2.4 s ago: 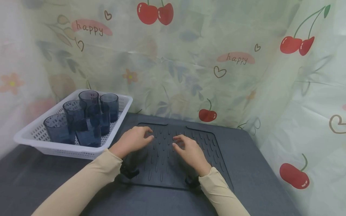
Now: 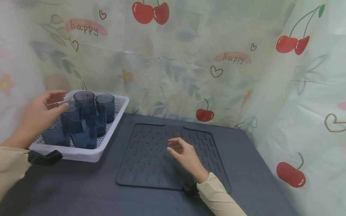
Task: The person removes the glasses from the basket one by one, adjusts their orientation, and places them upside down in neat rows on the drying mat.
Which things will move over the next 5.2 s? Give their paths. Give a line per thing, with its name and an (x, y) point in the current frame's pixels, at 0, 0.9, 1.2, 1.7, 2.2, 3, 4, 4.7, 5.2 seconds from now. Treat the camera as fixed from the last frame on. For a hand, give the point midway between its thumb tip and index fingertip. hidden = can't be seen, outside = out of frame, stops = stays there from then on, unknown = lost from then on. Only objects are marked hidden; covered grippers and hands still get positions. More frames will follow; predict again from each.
translucent dark blue glass: (56, 133) (56, 133) (56, 133) (56, 133) (57, 132) (56, 132) (57, 131) (51, 127) (45, 118)
left hand: (72, 97) (63, 114) (63, 118) (64, 120) (64, 120) (65, 120) (63, 122) (57, 112) (46, 101)

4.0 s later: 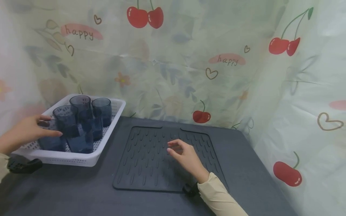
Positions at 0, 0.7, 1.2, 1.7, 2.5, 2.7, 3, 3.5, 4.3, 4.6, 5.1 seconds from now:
translucent dark blue glass: (51, 136) (46, 131) (40, 123) (40, 117) (45, 106) (51, 106) (62, 108) (74, 113) (96, 118) (105, 120) (114, 123)
left hand: (59, 127) (53, 117) (42, 105) (41, 99) (41, 90) (47, 91) (58, 95) (72, 103) (91, 109) (98, 109) (107, 112)
right hand: (168, 145) (168, 146) (167, 144) (168, 143) (167, 142) (167, 142) (168, 141) (169, 139) stops

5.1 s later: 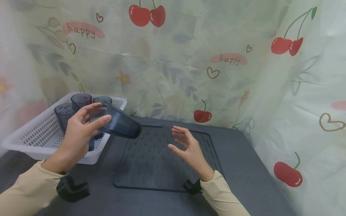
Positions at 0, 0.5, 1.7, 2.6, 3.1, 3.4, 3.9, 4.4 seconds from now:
translucent dark blue glass: (115, 122) (122, 123) (137, 128) (144, 130) (147, 131) (148, 131) stops
left hand: (109, 110) (115, 112) (129, 117) (136, 119) (138, 119) stops
right hand: (171, 135) (171, 135) (164, 135) (161, 136) stops

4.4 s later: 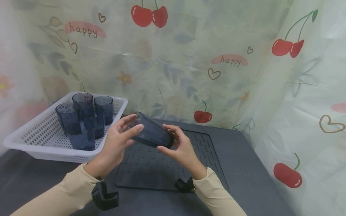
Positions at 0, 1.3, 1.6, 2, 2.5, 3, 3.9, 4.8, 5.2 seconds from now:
translucent dark blue glass: (151, 132) (160, 144) (164, 144) (168, 144) (172, 141) (178, 138) (185, 133) (196, 126) (199, 128)
left hand: (141, 120) (146, 141) (147, 146) (145, 163) (146, 158) (144, 159) (142, 157) stops
right hand: (161, 136) (173, 132) (175, 131) (176, 130) (179, 128) (182, 126) (189, 120) (198, 115) (200, 116)

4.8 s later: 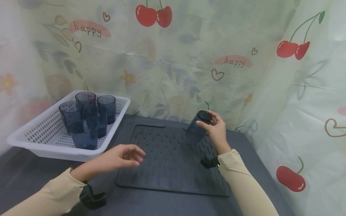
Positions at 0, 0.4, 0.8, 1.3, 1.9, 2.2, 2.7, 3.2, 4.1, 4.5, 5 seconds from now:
translucent dark blue glass: (198, 127) (201, 129) (203, 131) (204, 135) (205, 136) stops
left hand: (144, 157) (143, 157) (143, 158) (143, 158) (143, 159) (144, 159) (145, 160) (145, 160) (146, 162) (144, 162) (138, 150)
right hand: (201, 115) (203, 117) (204, 119) (206, 122) (207, 123) (207, 124) (207, 123) (208, 124) stops

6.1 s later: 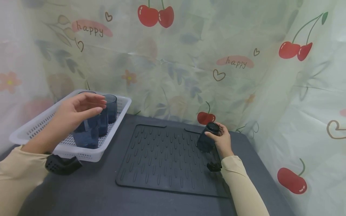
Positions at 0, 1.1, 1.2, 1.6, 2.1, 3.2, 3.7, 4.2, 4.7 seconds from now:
left hand: (107, 105) (95, 114) (94, 115) (93, 119) (93, 124) stops

